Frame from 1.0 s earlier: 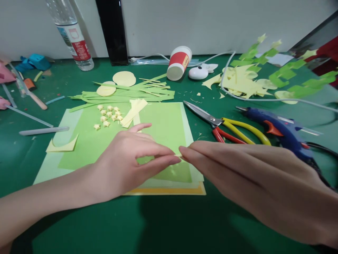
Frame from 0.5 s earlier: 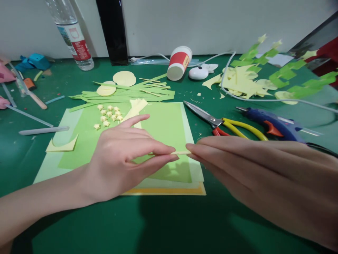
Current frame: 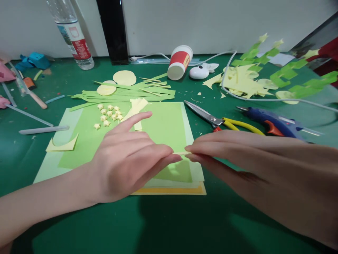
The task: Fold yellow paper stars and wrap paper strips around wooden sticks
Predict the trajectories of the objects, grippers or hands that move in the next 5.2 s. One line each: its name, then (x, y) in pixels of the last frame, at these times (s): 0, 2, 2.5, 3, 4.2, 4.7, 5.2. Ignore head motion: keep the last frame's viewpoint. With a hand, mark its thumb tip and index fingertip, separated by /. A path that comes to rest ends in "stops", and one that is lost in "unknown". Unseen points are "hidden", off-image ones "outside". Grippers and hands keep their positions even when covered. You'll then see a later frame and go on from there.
thin stick wrapped in yellow paper: (181, 153) (187, 143) (187, 130) (184, 138) (187, 131) stops
left hand: (178, 159)/(165, 160) (173, 146)/(170, 159) (162, 138)/(165, 141) (167, 144)/(168, 142) (161, 137)/(161, 141) (162, 131)/(162, 147) (163, 133)/(159, 137)

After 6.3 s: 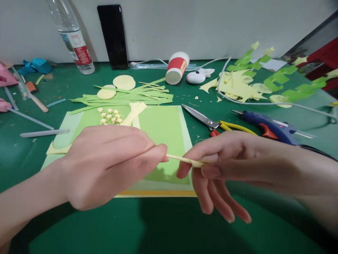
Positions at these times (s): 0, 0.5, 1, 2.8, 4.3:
thin stick wrapped in yellow paper: (180, 159) (180, 153) (179, 154) (184, 145) (185, 130)
left hand: (152, 158)/(154, 165) (151, 158)/(155, 162) (164, 158)/(152, 161) (164, 152)/(165, 151) (151, 135)/(153, 141)
right hand: (192, 166)/(189, 184) (186, 165)/(185, 178) unknown

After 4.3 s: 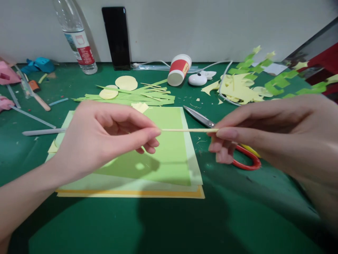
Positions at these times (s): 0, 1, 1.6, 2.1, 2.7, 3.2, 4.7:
thin stick wrapped in yellow paper: (189, 131) (188, 142) (191, 132) (188, 138) (190, 132) (191, 131) (184, 146)
left hand: (155, 135)/(157, 140) (164, 147)/(160, 156) (161, 138)/(160, 146) (167, 145)/(165, 157) (165, 142)/(166, 145) (157, 124)/(159, 148) (168, 156)/(170, 142)
right hand: (214, 134)/(217, 142) (206, 149)/(211, 156) (203, 139)/(206, 143) (192, 147)/(195, 151) (202, 141)/(207, 145) (205, 139)/(210, 141) (196, 152)/(199, 158)

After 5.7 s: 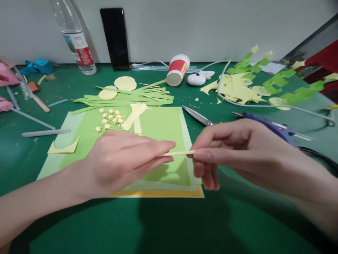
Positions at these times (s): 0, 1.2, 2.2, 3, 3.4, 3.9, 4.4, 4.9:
thin stick wrapped in yellow paper: (177, 153) (163, 151) (174, 153) (177, 162) (178, 170) (177, 165) (180, 166) (170, 168)
left hand: (166, 159)/(170, 152) (171, 156)/(181, 164) (173, 157)/(166, 154) (173, 167)/(165, 176) (179, 176)/(181, 181) (181, 167)/(188, 176) (176, 169)/(189, 172) (180, 175)/(187, 170)
right hand: (193, 162)/(197, 167) (182, 165)/(177, 182) unknown

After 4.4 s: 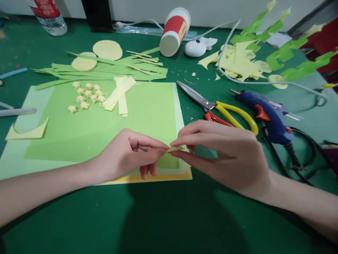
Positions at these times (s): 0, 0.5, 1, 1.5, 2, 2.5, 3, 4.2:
thin stick wrapped in yellow paper: (166, 151) (155, 154) (170, 157) (169, 160) (156, 149) (156, 147) (154, 145) (153, 149)
left hand: (162, 154)/(176, 156) (166, 161)/(174, 154) (166, 164)/(173, 159) (167, 162)/(180, 169) (163, 155)/(172, 159) (164, 150)/(171, 157) (162, 148)/(170, 151) (161, 155)/(169, 157)
right hand: (175, 151)/(172, 150) (181, 152)/(183, 159) (180, 157)/(182, 162) (176, 159)/(175, 163) (171, 149)/(168, 153) (167, 153)/(167, 149) (169, 148)/(169, 148) (168, 140)/(175, 149)

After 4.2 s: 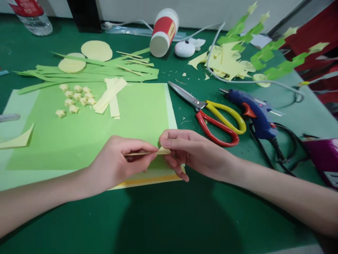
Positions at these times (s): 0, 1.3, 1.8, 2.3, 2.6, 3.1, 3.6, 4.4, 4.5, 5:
thin stick wrapped in yellow paper: (146, 153) (149, 147) (148, 149) (151, 146) (155, 143) (154, 145) (152, 146) (146, 149) stops
left hand: (154, 159)/(162, 161) (157, 150)/(157, 154) (156, 152)/(158, 156) (153, 147)/(163, 149) (150, 146)/(158, 156) (152, 144)/(155, 164) (146, 125)/(153, 163) (153, 153)/(161, 155) stops
right hand: (161, 143)/(168, 152) (159, 156)/(162, 150) (161, 149)/(159, 151) (170, 146)/(167, 149) (177, 145)/(172, 145) (179, 147)/(173, 147) (179, 147)/(174, 146) (162, 154)/(161, 152) (163, 152)/(162, 152) (163, 148)/(162, 149)

